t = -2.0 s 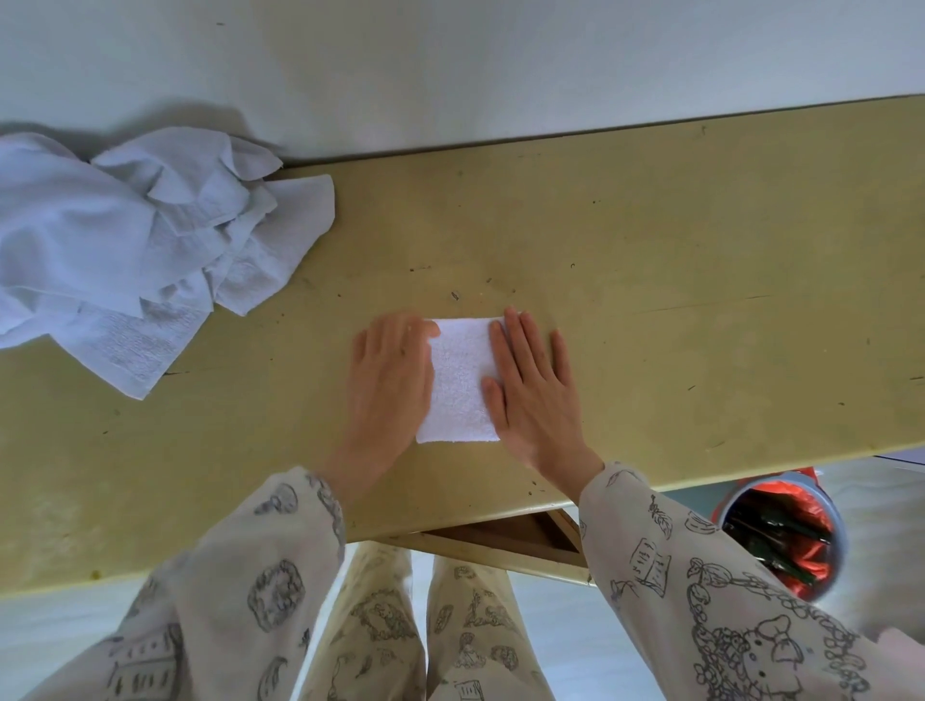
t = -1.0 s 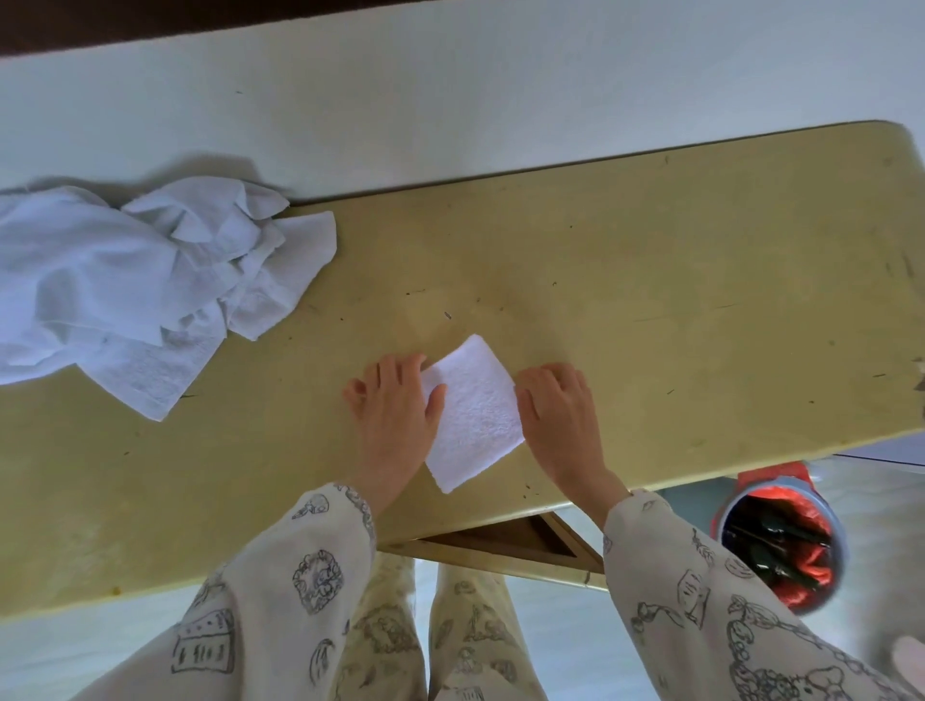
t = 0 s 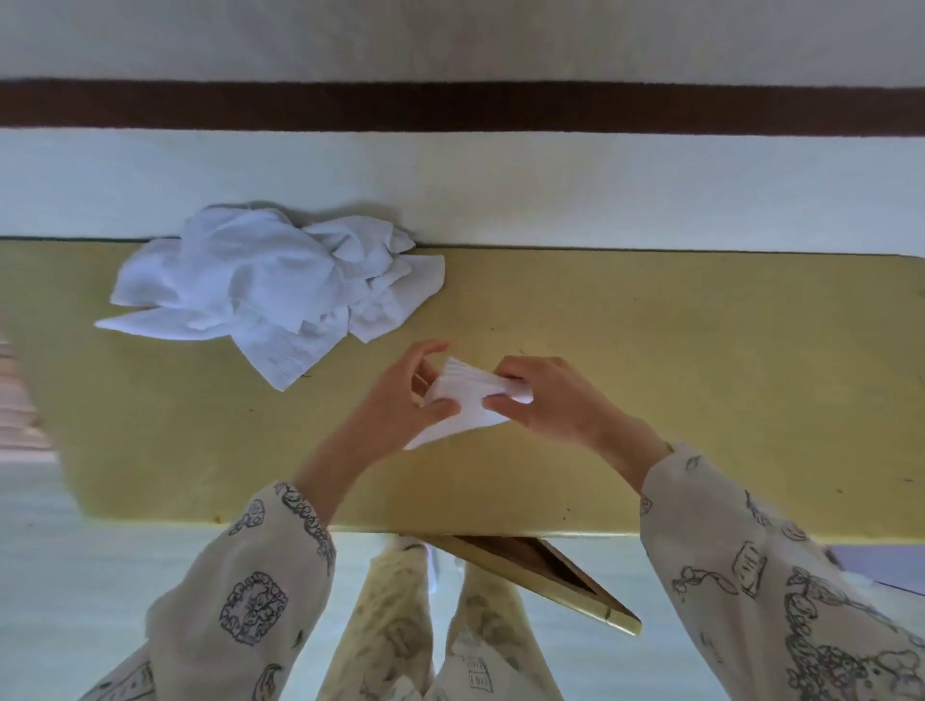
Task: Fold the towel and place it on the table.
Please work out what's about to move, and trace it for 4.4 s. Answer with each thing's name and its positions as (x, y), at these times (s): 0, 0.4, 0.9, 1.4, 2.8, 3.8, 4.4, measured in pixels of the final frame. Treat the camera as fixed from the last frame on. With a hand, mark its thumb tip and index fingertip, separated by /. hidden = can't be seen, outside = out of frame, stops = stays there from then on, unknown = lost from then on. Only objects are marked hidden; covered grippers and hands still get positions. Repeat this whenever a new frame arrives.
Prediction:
white square towel: (468, 400) (243, 585) outside hidden hidden hidden hidden
left hand: (458, 402)/(458, 349) (226, 583)/(202, 575) outside unknown
right hand: (485, 395)/(498, 392) (240, 548)/(238, 531) outside unknown

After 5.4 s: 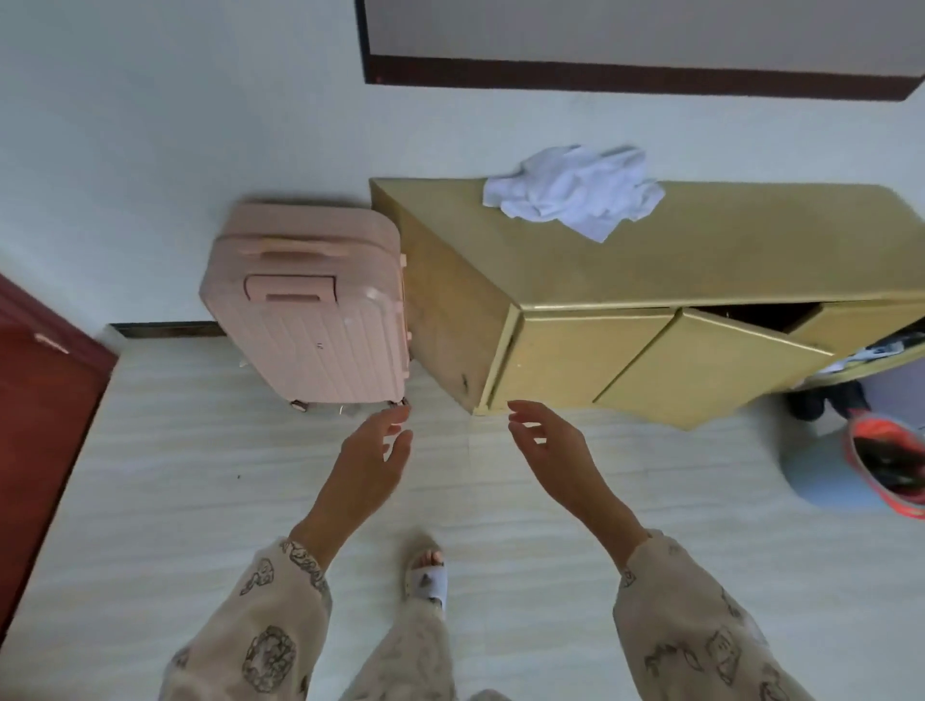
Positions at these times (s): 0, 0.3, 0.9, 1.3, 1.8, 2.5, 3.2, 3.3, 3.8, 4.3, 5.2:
white square towel: hidden hidden (593, 143) (580, 160) (599, 101) (707, 83) (818, 149) (802, 179) (767, 221) (758, 229) (755, 230)
left hand: (404, 430)/(409, 404) (485, 287)/(489, 278) (559, 178)/(556, 176) (561, 152)/(559, 152) (595, 70)/(594, 78) (672, 50)/(672, 54) (755, 157)/(759, 163) (744, 188)/(742, 194) (723, 198)/(715, 201) (712, 202)/(702, 206) (709, 196)/(692, 199)
right hand: (512, 422)/(505, 403) (569, 292)/(564, 282) (610, 161)/(602, 161) (597, 141)/(589, 139) (596, 111)/(595, 114) (778, 73)/(775, 84) (872, 169)/(863, 179) (850, 206)/(846, 217) (810, 228)/(804, 232) (800, 231)/(800, 233) (799, 227)/(801, 232)

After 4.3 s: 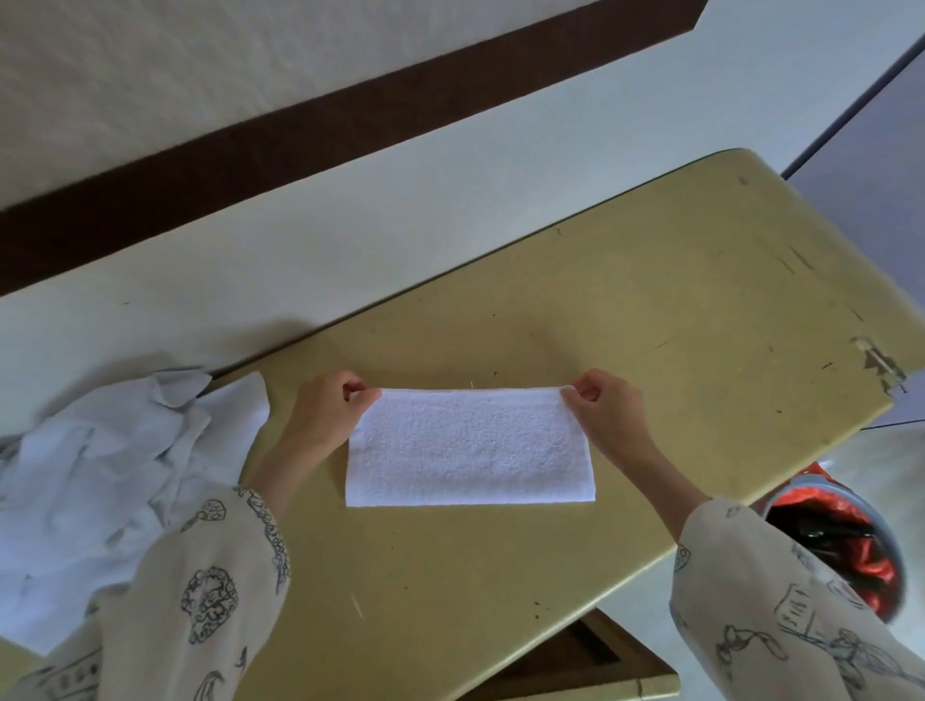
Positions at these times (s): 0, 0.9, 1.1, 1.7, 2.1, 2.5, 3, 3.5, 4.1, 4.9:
white square towel: (471, 447) (469, 446) (459, 445) (459, 445) (459, 445) (459, 445) (450, 450) (493, 447) (529, 449) (530, 447)
left hand: (376, 385)/(367, 390) (366, 375)/(343, 377) (380, 406)/(380, 394) (448, 467)/(436, 409) (434, 449)/(425, 396) (371, 427)/(350, 437) (367, 441)/(360, 440) (450, 411)/(436, 398) (488, 440)/(500, 425) (507, 471)/(505, 418)
right hand: (569, 388)/(569, 395) (563, 380)/(575, 378) (518, 414)/(527, 389) (490, 453)/(511, 399) (490, 450)/(511, 396) (449, 445)/(464, 403) (442, 447)/(457, 405) (546, 434)/(532, 418) (561, 438)/(555, 440) (576, 438)/(571, 436)

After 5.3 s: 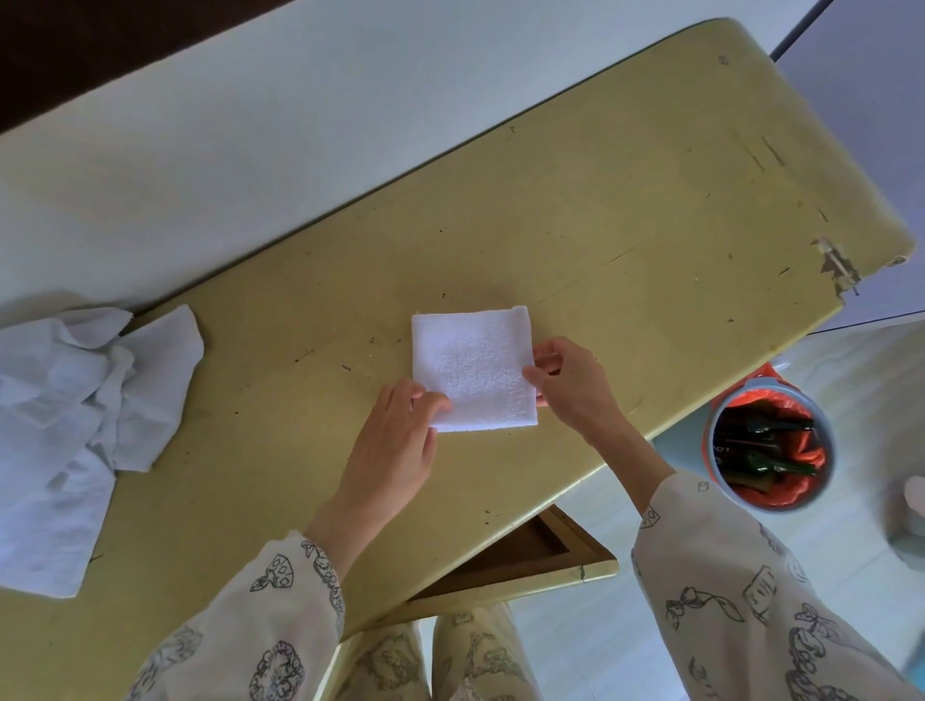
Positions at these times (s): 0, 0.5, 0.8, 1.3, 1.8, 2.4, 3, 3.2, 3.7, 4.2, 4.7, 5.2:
white square towel: (474, 369) (476, 368) (464, 374) (464, 374) (464, 374) (464, 374) (464, 374) (464, 374) (464, 374) (464, 374) (461, 414) (446, 463)
left hand: (425, 435)/(441, 413) (420, 446)/(451, 421) (419, 448)/(453, 420) (439, 329)/(432, 303) (439, 322)/(405, 343) (437, 441)/(425, 382) (442, 427)/(429, 371) (418, 429)/(418, 374) (471, 392)/(455, 332) (459, 390)/(450, 336) (420, 399)/(405, 375) (419, 447)/(408, 418)
right hand: (527, 369)/(525, 359) (533, 370)/(527, 357) (495, 376)/(505, 335) (484, 374)/(499, 327) (483, 372)/(492, 330) (480, 375)/(492, 328) (479, 376)/(492, 327) (480, 377)/(492, 327) (480, 376)/(492, 329) (478, 382)/(491, 329) (499, 375)/(515, 360) (467, 424)/(485, 382)

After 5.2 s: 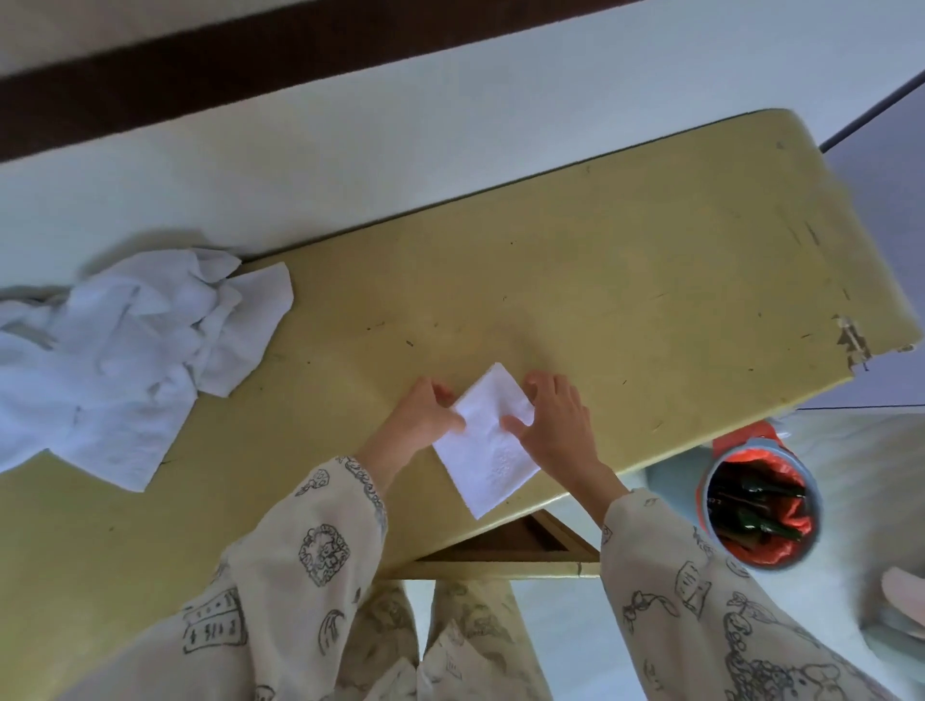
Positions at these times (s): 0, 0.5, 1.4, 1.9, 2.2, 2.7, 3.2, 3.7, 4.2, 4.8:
white square towel: (487, 441) (326, 572) hidden hidden hidden hidden hidden hidden hidden hidden
left hand: (462, 425)/(454, 399) (307, 589)/(349, 500) unknown
right hand: (505, 414)/(526, 381) (363, 498)/(343, 471) unknown

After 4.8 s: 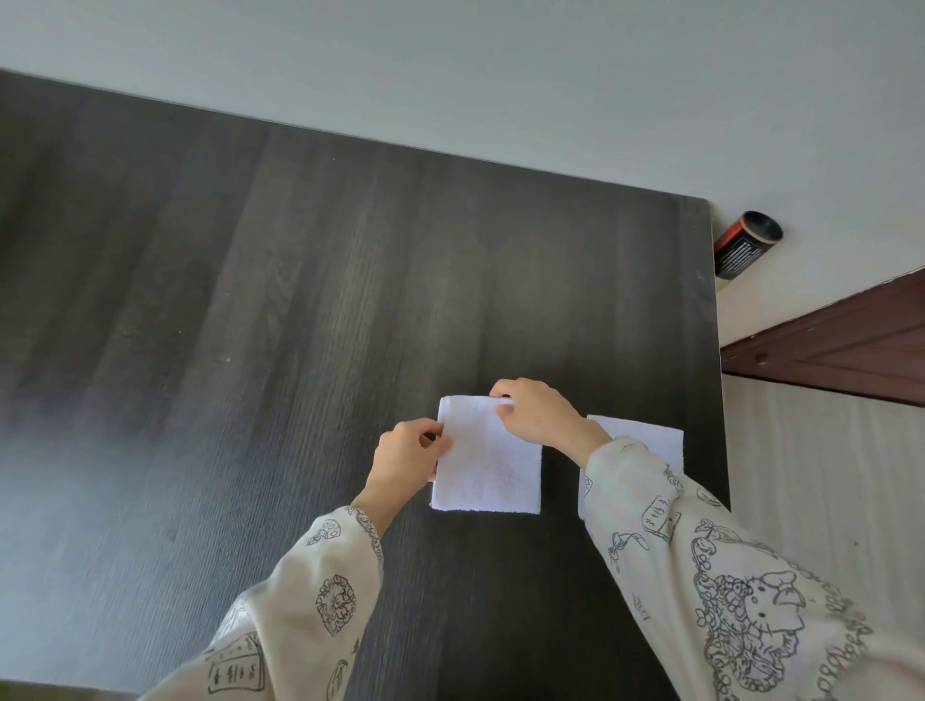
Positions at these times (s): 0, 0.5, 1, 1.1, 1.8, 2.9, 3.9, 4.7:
right hand: (502, 404)/(492, 400) (496, 398)/(499, 393) (529, 433)/(547, 409) (529, 449)/(543, 426) (560, 463)/(564, 450) unknown

